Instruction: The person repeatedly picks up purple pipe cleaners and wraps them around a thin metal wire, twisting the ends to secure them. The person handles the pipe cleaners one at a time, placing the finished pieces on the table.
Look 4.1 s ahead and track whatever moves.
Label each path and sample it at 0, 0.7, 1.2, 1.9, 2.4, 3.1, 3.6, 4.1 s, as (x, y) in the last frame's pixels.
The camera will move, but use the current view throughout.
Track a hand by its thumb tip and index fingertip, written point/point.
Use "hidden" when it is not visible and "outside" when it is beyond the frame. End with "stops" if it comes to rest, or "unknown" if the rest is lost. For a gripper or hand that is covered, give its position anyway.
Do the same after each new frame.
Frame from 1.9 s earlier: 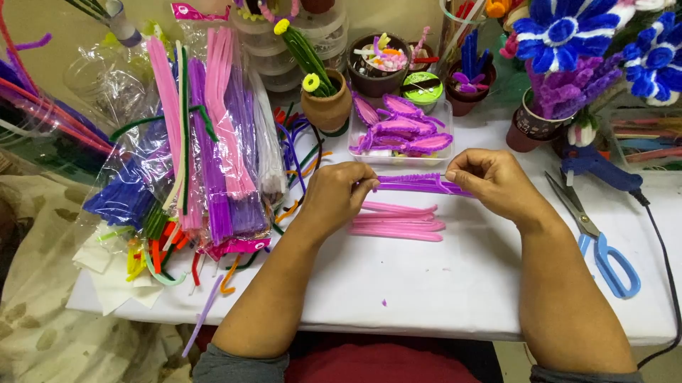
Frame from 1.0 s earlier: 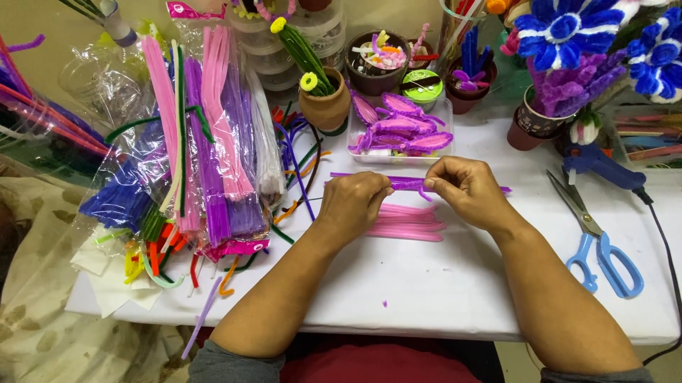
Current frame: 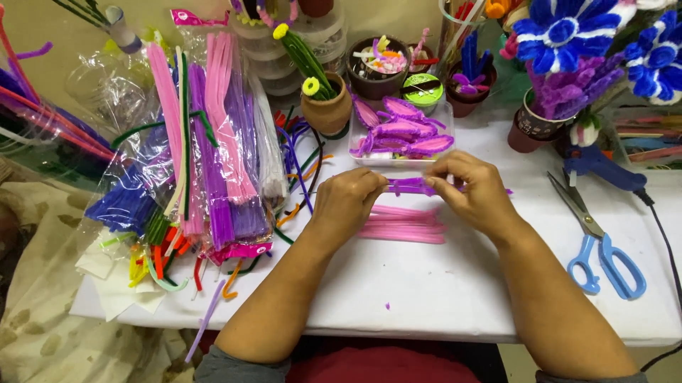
thin metal wire: (372, 194) (373, 187) (400, 193) (381, 210) (393, 207) (369, 195) (354, 173) (353, 169)
purple pipe cleaner: (406, 183) (427, 185) (423, 186) (409, 167) (427, 165) (476, 169) (475, 156) (475, 156)
left hand: (383, 184)/(384, 188) (393, 182)/(389, 193) (393, 194)/(391, 199) (397, 186)/(400, 190) (407, 189)/(407, 195) (375, 176)/(382, 180) (364, 162)/(369, 163) (358, 166)/(363, 165)
right hand: (426, 180)/(425, 178) (417, 179)/(423, 185) (412, 184)/(419, 191) (440, 158)/(439, 159) (412, 164)/(414, 180) (485, 171)/(488, 176) (434, 190)/(437, 188) (432, 188)/(428, 186)

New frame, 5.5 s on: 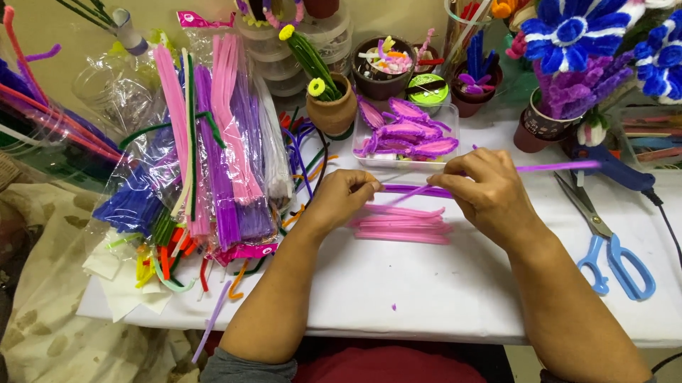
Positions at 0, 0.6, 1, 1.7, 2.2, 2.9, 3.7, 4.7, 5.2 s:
thin metal wire: (373, 189) (405, 219) (406, 226) (409, 227) (382, 178) (374, 214) (376, 207) (387, 213) (384, 193)
purple pipe cleaner: (474, 173) (472, 154) (473, 154) (466, 160) (449, 190) (481, 193) (462, 196) (458, 194) (443, 215)
left hand: (375, 187)/(378, 192) (395, 222)/(397, 225) (401, 234)/(401, 230) (407, 235)/(402, 232) (403, 179)/(397, 175) (413, 224)/(410, 215) (403, 210)/(399, 203) (414, 222)/(415, 213) (399, 201)/(399, 199)
right hand: (442, 176)/(436, 183) (435, 178)/(430, 185) (437, 177)/(431, 183) (433, 180)/(424, 186) (432, 180)/(419, 181) (435, 191)/(431, 199) (428, 202)/(426, 202) (434, 192)/(429, 190) (429, 218)/(419, 216)

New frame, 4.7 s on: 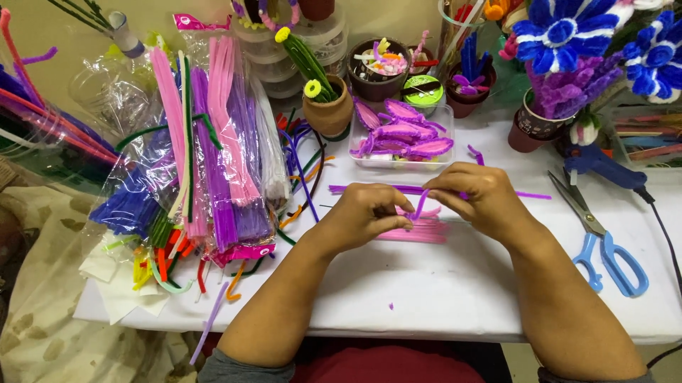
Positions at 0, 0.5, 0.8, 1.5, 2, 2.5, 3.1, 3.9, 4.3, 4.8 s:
thin metal wire: (384, 213) (380, 193) (383, 215) (384, 210) (381, 214) (379, 194) (385, 191) (377, 201) (380, 183) (382, 206)
purple pipe cleaner: (453, 193) (439, 214) (436, 196) (430, 193) (422, 200) (414, 206) (405, 210) (418, 201) (403, 191) (420, 196)
left hand: (410, 221)/(411, 212) (396, 201)/(395, 198) (411, 228)/(412, 215) (406, 220)/(410, 196) (399, 221)/(405, 214) (384, 194)/(385, 194) (386, 194)/(392, 194) (386, 201)/(388, 207) (386, 185)/(386, 194) (400, 211)/(408, 209)
right hand: (429, 191)/(425, 189) (425, 217)/(415, 215) (421, 198)/(415, 195) (420, 193)/(414, 189) (424, 192)/(420, 188) (421, 213)/(411, 205) (415, 224)/(406, 219) (426, 198)/(417, 193) (411, 214)/(403, 207) (430, 184)/(423, 181)

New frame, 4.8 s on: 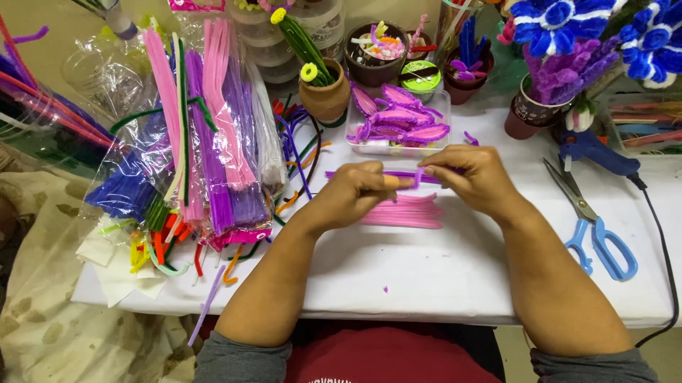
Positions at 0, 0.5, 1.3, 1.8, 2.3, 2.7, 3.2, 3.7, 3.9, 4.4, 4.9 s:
thin metal wire: (378, 188) (377, 189) (378, 190) (378, 191) (378, 178) (380, 168) (383, 189) (381, 180) (387, 186) (381, 175) (376, 159)
purple pipe cleaner: (417, 179) (416, 184) (419, 182) (418, 187) (410, 177) (409, 165) (422, 184) (416, 180) (422, 181) (413, 173) (405, 150)
left hand: (397, 193)/(405, 191) (381, 192)/(389, 196) (397, 197)/(388, 203) (388, 193)/(400, 193) (380, 182)/(381, 190) (382, 171)/(379, 182) (393, 195)/(401, 191) (383, 185)/(385, 188) (394, 194)/(405, 186) (382, 177)/(381, 186) (377, 163)/(379, 171)
right hand: (427, 167)/(419, 164) (424, 176)/(419, 170) (424, 171)/(418, 169) (426, 169)/(423, 164) (424, 179)/(418, 175) (420, 186)/(412, 183) (427, 167)/(422, 163) (429, 171)/(425, 167) (431, 164)/(427, 161) (431, 167)/(427, 164) (424, 172)/(416, 169)

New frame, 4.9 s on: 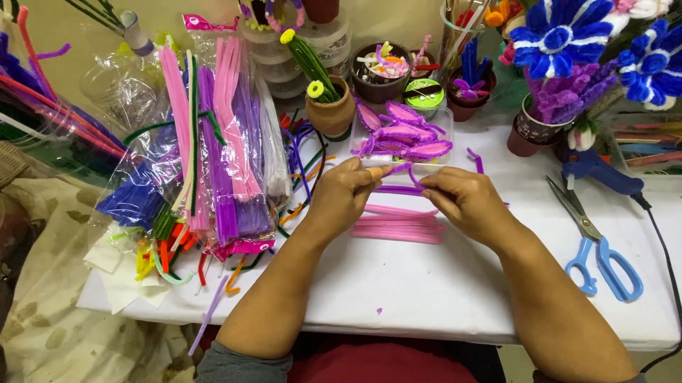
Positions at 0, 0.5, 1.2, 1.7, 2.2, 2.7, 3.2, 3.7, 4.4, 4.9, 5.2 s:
thin metal wire: (378, 176) (384, 197) (388, 204) (382, 190) (381, 175) (387, 201) (384, 183) (387, 199) (384, 189) stops
purple pipe cleaner: (407, 167) (423, 193) (427, 201) (413, 187) (411, 165) (426, 199) (415, 174) (425, 197) (413, 182) (409, 184) (410, 186)
left hand: (380, 180)/(382, 187) (393, 204)/(402, 197) (398, 210)/(398, 211) (383, 193)/(378, 200) (383, 181)/(387, 179) (392, 205)/(398, 204) (385, 188)/(384, 195) (394, 204)/(400, 203) (392, 190)/(383, 200) (385, 196)/(385, 198) (383, 190)/(387, 190)
right hand: (426, 189)/(418, 186) (438, 173)/(435, 174) (437, 179)/(437, 179) (435, 184)/(428, 183) (432, 183)/(429, 185) (441, 178)/(439, 176) (431, 188)/(430, 193) (441, 174)/(438, 186) (434, 181)/(430, 174) (432, 180)/(432, 178) (436, 185)/(436, 185)

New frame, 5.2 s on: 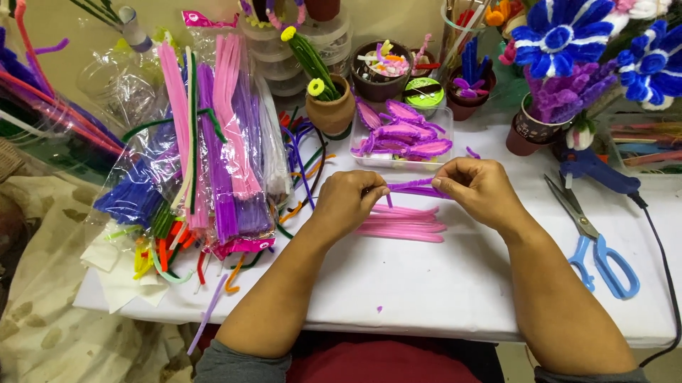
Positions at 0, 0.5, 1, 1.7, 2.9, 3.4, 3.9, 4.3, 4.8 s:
thin metal wire: (384, 189) (374, 195) (370, 196) (380, 195) (348, 162) (348, 165) (385, 209) (398, 214) (401, 215)
purple pipe cleaner: (410, 184) (413, 190) (415, 189) (424, 187) (529, 173) stops
purple pipe cleaner: hidden hidden hidden hidden (420, 191) (441, 170) (473, 163) (462, 162) (452, 159)
left hand: (383, 188)/(386, 189) (398, 195)/(399, 194) (406, 194)/(404, 194) (398, 189)/(394, 199) (353, 161)/(354, 162) (353, 168)/(356, 166) (390, 208)/(389, 208) (394, 217)/(394, 219) (404, 221)/(403, 220)
right hand: (435, 183)/(436, 184) (426, 189)/(425, 190) (416, 190)/(414, 193) (423, 187)/(427, 190) (421, 194)/(421, 189) (440, 171)/(430, 171) (455, 171)/(442, 178) (461, 162)/(446, 166) (455, 153)/(442, 157)

